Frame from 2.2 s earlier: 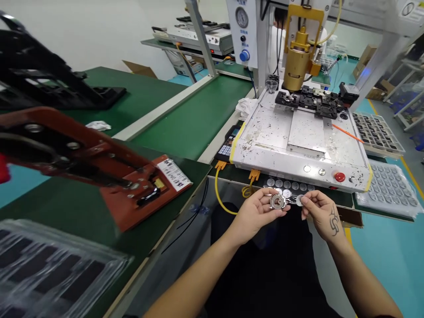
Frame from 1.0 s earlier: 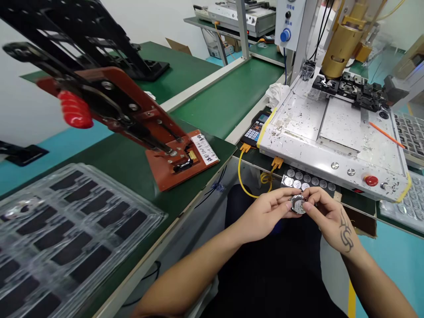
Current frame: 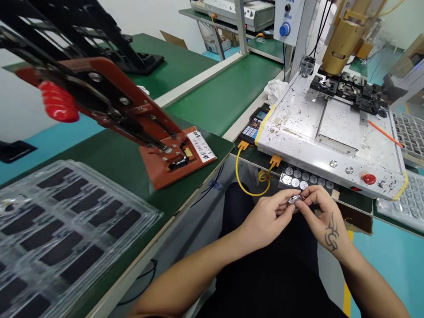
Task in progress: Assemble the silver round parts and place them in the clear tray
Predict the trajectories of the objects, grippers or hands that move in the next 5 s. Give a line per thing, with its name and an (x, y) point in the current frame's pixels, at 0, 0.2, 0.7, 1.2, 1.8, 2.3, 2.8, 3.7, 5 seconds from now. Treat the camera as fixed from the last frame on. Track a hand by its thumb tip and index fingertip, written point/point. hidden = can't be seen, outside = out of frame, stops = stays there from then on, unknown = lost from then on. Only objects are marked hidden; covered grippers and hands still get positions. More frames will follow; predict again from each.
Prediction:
silver watch case: (295, 200) (293, 200) (288, 192) (284, 194) (269, 187) (236, 143) (202, 145) hidden hidden
silver watch case: (178, 163) (178, 163) (178, 163) (178, 163) (178, 163) (178, 163) (172, 156) (45, 193) (111, 213)
left hand: (297, 207)/(303, 193) (292, 207)/(299, 189) (291, 197)/(289, 193) (287, 199)/(282, 199) (260, 191)/(261, 189) unknown
right hand: (300, 200)/(307, 209) (296, 201)/(298, 198) (291, 192)/(290, 189) (284, 196)/(286, 196) (268, 201)/(253, 185) (216, 160)/(213, 142) (192, 156)/(189, 147) unknown

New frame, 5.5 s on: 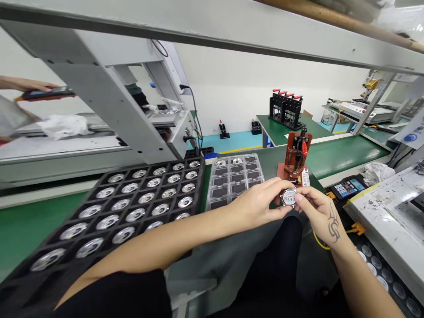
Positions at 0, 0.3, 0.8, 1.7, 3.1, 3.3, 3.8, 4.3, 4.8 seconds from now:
silver watch case: (290, 197) (267, 217) (156, 244) hidden hidden hidden hidden hidden hidden
silver watch case: (237, 161) (237, 161) (237, 161) (235, 161) outside outside outside (423, 200) outside
silver watch case: hidden hidden hidden hidden outside outside outside (418, 177) (378, 224)
left hand: (289, 208)/(294, 192) (262, 223)/(260, 213) (159, 246)/(164, 246) (243, 158)/(240, 156) outside outside outside outside (382, 237)/(382, 219)
right hand: (295, 196)/(291, 196) (285, 226)/(282, 220) (292, 235)/(291, 229) (318, 250)/(315, 244) outside outside outside (423, 200)/outside outside

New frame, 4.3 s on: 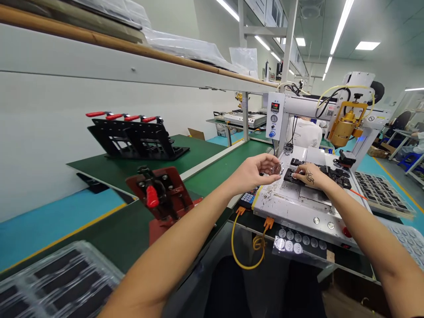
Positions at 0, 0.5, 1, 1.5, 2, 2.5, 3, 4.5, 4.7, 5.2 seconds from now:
silver watch case: (293, 174) (300, 160) stops
silver watch case: (272, 169) (271, 219) (294, 251) (293, 257) (294, 254) (292, 252) (286, 258) (288, 267) (288, 263) (283, 254)
silver round case back: hidden hidden hidden hidden hidden (315, 256) (304, 262) (288, 268) hidden hidden
left hand: (281, 178)/(280, 165) (275, 229)/(273, 211) (294, 267)/(297, 250) (295, 268)/(298, 253) (296, 267)/(298, 252) (297, 264)/(294, 246) (285, 256)/(290, 245) (287, 269)/(293, 254) (287, 272)/(292, 255) (283, 260)/(282, 251)
right hand: (293, 174)/(295, 175) (371, 226)/(376, 229) (304, 248)/(300, 244) (303, 252)/(298, 244) (311, 273)/(305, 273) (315, 253)/(316, 254) (306, 256)/(310, 265) (292, 262)/(297, 273) (292, 264)/(299, 270) (286, 252)/(287, 255)

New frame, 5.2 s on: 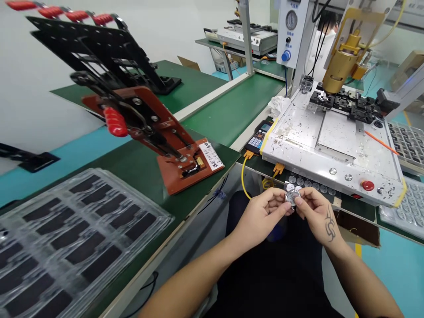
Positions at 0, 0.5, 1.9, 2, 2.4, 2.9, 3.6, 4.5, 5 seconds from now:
silver watch case: (190, 170) (190, 170) (190, 170) (190, 170) (185, 165) (132, 177) outside hidden outside
silver watch case: (292, 198) (286, 201) (207, 161) (204, 161) (193, 159) (181, 166) (179, 168) (177, 177) (177, 177)
red toggle press handle: (115, 122) (115, 122) outside outside outside outside outside (67, 115) (93, 116)
right hand: (296, 197)/(295, 199) (289, 202)/(290, 205) (218, 168)/(218, 154) (215, 168)/(214, 155) (204, 165)/(201, 156) (192, 170)/(183, 163) (188, 173)/(180, 164) (49, 125)/(79, 134) unknown

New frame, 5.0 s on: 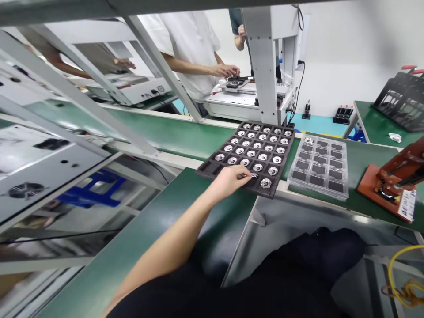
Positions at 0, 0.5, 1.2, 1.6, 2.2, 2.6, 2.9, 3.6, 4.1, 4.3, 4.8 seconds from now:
silver watch case: (309, 140) (309, 140) (342, 142) outside hidden hidden hidden outside hidden hidden hidden
left hand: (251, 177)/(251, 180) (293, 147)/(294, 149) (346, 147)/(343, 145) outside unknown

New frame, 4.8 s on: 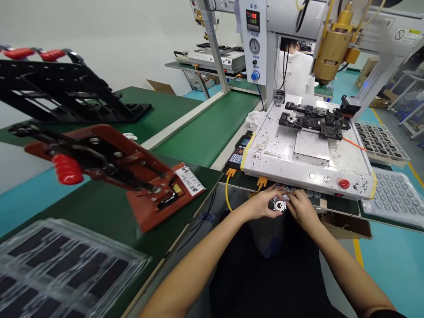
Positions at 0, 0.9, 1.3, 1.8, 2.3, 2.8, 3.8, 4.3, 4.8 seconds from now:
silver watch case: (280, 205) (281, 207) (275, 214) (275, 218) (274, 219) (276, 221) (273, 217) (267, 214) (264, 216)
silver round case back: hidden (304, 207) (293, 210) (292, 217) (287, 217) (276, 222) hidden hidden hidden
left hand: (280, 215)/(282, 204) (284, 217)/(282, 202) (280, 224)/(278, 203) (272, 217)/(279, 205) (271, 219)/(279, 206) (273, 220)/(281, 206) (271, 223)/(276, 201) (268, 219)/(269, 214) (266, 220)/(266, 218)
right hand: (287, 201)/(283, 196) (304, 205)/(304, 204) (296, 206)/(297, 209) (294, 210)/(298, 219) (289, 213)/(294, 220) (280, 216)/(285, 223) (275, 220)/(273, 217) (267, 216)/(269, 212) (265, 217)/(269, 216)

